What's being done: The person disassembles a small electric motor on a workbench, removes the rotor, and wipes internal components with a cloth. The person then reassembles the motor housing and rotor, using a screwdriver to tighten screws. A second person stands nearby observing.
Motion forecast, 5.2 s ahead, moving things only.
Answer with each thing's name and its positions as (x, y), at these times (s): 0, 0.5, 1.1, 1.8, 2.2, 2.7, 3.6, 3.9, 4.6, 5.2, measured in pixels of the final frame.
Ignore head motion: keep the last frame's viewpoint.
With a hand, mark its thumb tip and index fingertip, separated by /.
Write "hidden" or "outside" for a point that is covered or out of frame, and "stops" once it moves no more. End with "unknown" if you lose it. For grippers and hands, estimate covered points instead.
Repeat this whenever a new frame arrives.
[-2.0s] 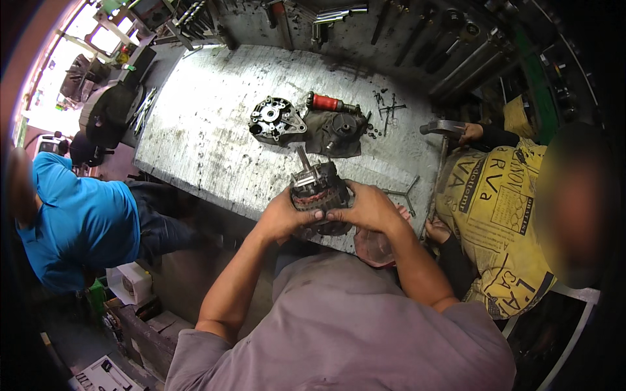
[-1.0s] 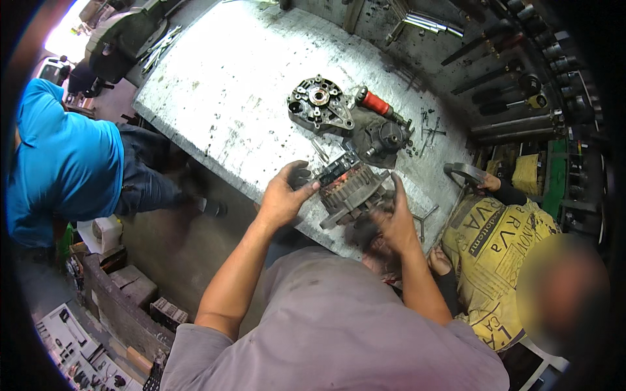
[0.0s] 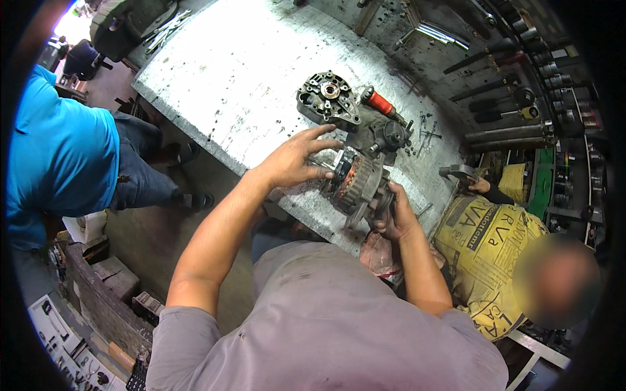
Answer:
alternator motor body with rotor and pulley: (358, 184) (358, 177) (357, 196) (347, 198) (351, 195) (353, 192) (353, 193) (351, 195) stops
left hand: (328, 179)/(340, 144) (331, 155)/(336, 138) (338, 166)/(334, 156) (324, 170)/(330, 163) (326, 168)/(331, 162) (325, 164)/(329, 160) (322, 168)/(328, 165) (319, 172)/(327, 165) (321, 170)/(328, 164) (326, 163)/(327, 150)
right hand: (392, 180)/(366, 192) (398, 161)/(372, 183) (392, 193)/(371, 196) (380, 200)/(370, 196) (385, 204)/(375, 192) (388, 193)/(375, 192) (391, 200)/(373, 196) (387, 206)/(374, 197) (389, 200)/(371, 200) (382, 201)/(375, 200)

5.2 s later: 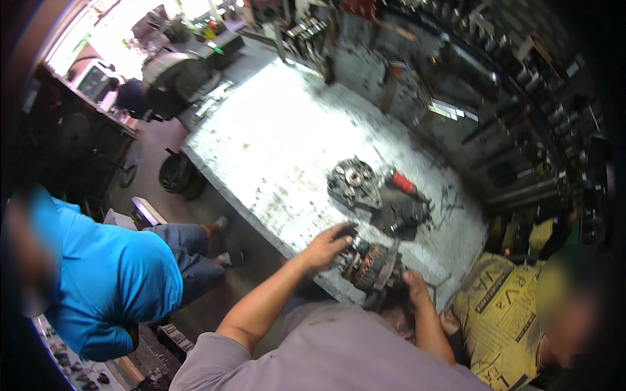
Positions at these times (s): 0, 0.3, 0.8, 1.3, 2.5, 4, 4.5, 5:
alternator motor body with rotor and pulley: (370, 266) (370, 263) (372, 265) (372, 265) (372, 265) (385, 274) (399, 275) (399, 276)
left hand: (351, 239)/(354, 226) (349, 227)/(347, 217) (334, 230)/(331, 210) (347, 221)/(357, 184) (358, 269)/(360, 277) (368, 297)/(367, 246) (374, 293)/(376, 253) (380, 288)/(376, 255)
right hand: (402, 271)/(397, 269) (399, 273)/(386, 276) (403, 295)/(399, 285) (336, 344)/(354, 351) (418, 245)/(423, 241) (387, 298)/(406, 256) (398, 309)/(414, 281) (401, 312)/(416, 288)

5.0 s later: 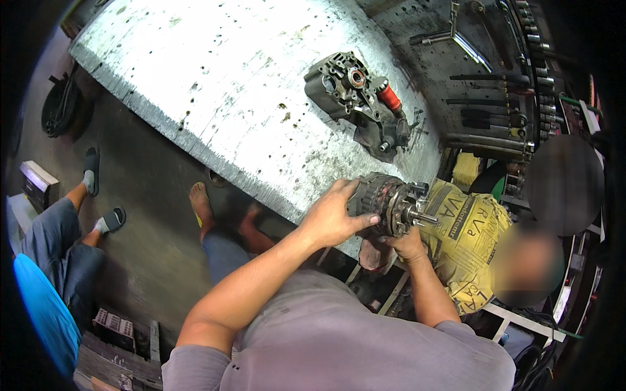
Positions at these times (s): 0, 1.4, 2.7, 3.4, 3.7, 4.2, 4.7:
alternator motor body with rotor and pulley: (384, 204) (356, 186) (346, 177) (345, 184) stops
left hand: (375, 221)/(356, 179) (349, 208)/(332, 137) (328, 202)/(321, 135) (342, 212)/(326, 142) (339, 215)/(325, 145) (344, 215)/(323, 143) (335, 213)/(323, 143)
right hand: (375, 240)/(384, 213) (369, 196)/(367, 189) (369, 188)/(364, 180) (367, 167)/(357, 165) stops

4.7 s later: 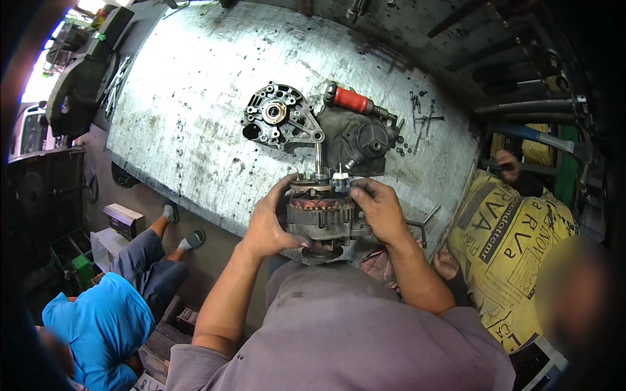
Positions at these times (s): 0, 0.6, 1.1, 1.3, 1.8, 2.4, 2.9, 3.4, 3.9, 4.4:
left hand: (305, 242)/(293, 175) (306, 243)/(291, 175) (310, 238)/(294, 173) (313, 236)/(297, 172) (310, 237)/(296, 171) (308, 246)/(289, 173) (306, 247)/(288, 175) (306, 245)/(288, 173) (306, 241)/(290, 172) (307, 256)/(289, 178)

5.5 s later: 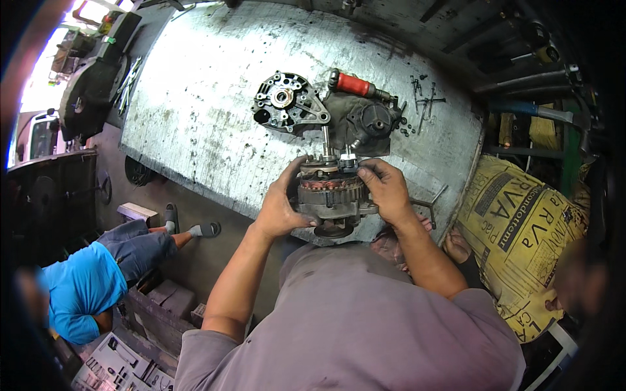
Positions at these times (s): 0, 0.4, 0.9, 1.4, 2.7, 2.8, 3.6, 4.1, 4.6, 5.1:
alternator motor body with rotor and pulley: (331, 194) (332, 191) (333, 190) (332, 190) (331, 199) (331, 198) (328, 206) (336, 204) (337, 204) (339, 213)
left hand: (318, 224)/(303, 157) (322, 220)/(305, 155) (322, 217)/(305, 154) (322, 217)/(306, 154) (323, 225)/(305, 159) (323, 225)/(305, 160) (326, 222)/(315, 173) (329, 225)/(315, 169) (326, 220)/(316, 163) (329, 223)/(315, 170)
right hand: (357, 170)/(357, 168) (360, 167)/(359, 164) (359, 165)/(358, 164) (360, 166)/(358, 164) (359, 171)/(357, 170) (359, 172)/(357, 170) (340, 226)/(345, 177) (350, 217)/(362, 165) (344, 218)/(354, 164) (346, 224)/(355, 171)

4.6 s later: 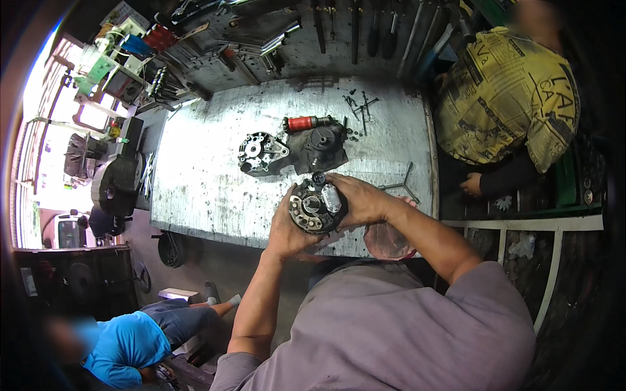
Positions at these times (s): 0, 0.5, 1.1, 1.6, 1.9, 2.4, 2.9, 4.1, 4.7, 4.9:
alternator motor body with rotor and pulley: (317, 205) (320, 211) (319, 207) (320, 203) (320, 204) (326, 202) stops
Y-shaped socket wrench: (404, 185) (404, 185) (406, 182) (371, 197) (377, 196) (377, 165) hidden (384, 181) stops
left hand: (324, 234)/(295, 186) (327, 236)/(295, 191) (332, 234)/(289, 192) (336, 232)/(292, 189) (335, 233)/(291, 190) (341, 230)/(297, 190) (314, 234)/(278, 199) (227, 9)/(229, 5) stops
right hand: (340, 227)/(325, 176) (342, 231)/(326, 179) (409, 190)/(405, 176) (375, 214)/(368, 197) (381, 216)/(370, 195) (376, 186)/(373, 159) (356, 160)/(354, 130) (372, 250)/(389, 229) (381, 247)/(395, 226) (384, 243)/(396, 221)

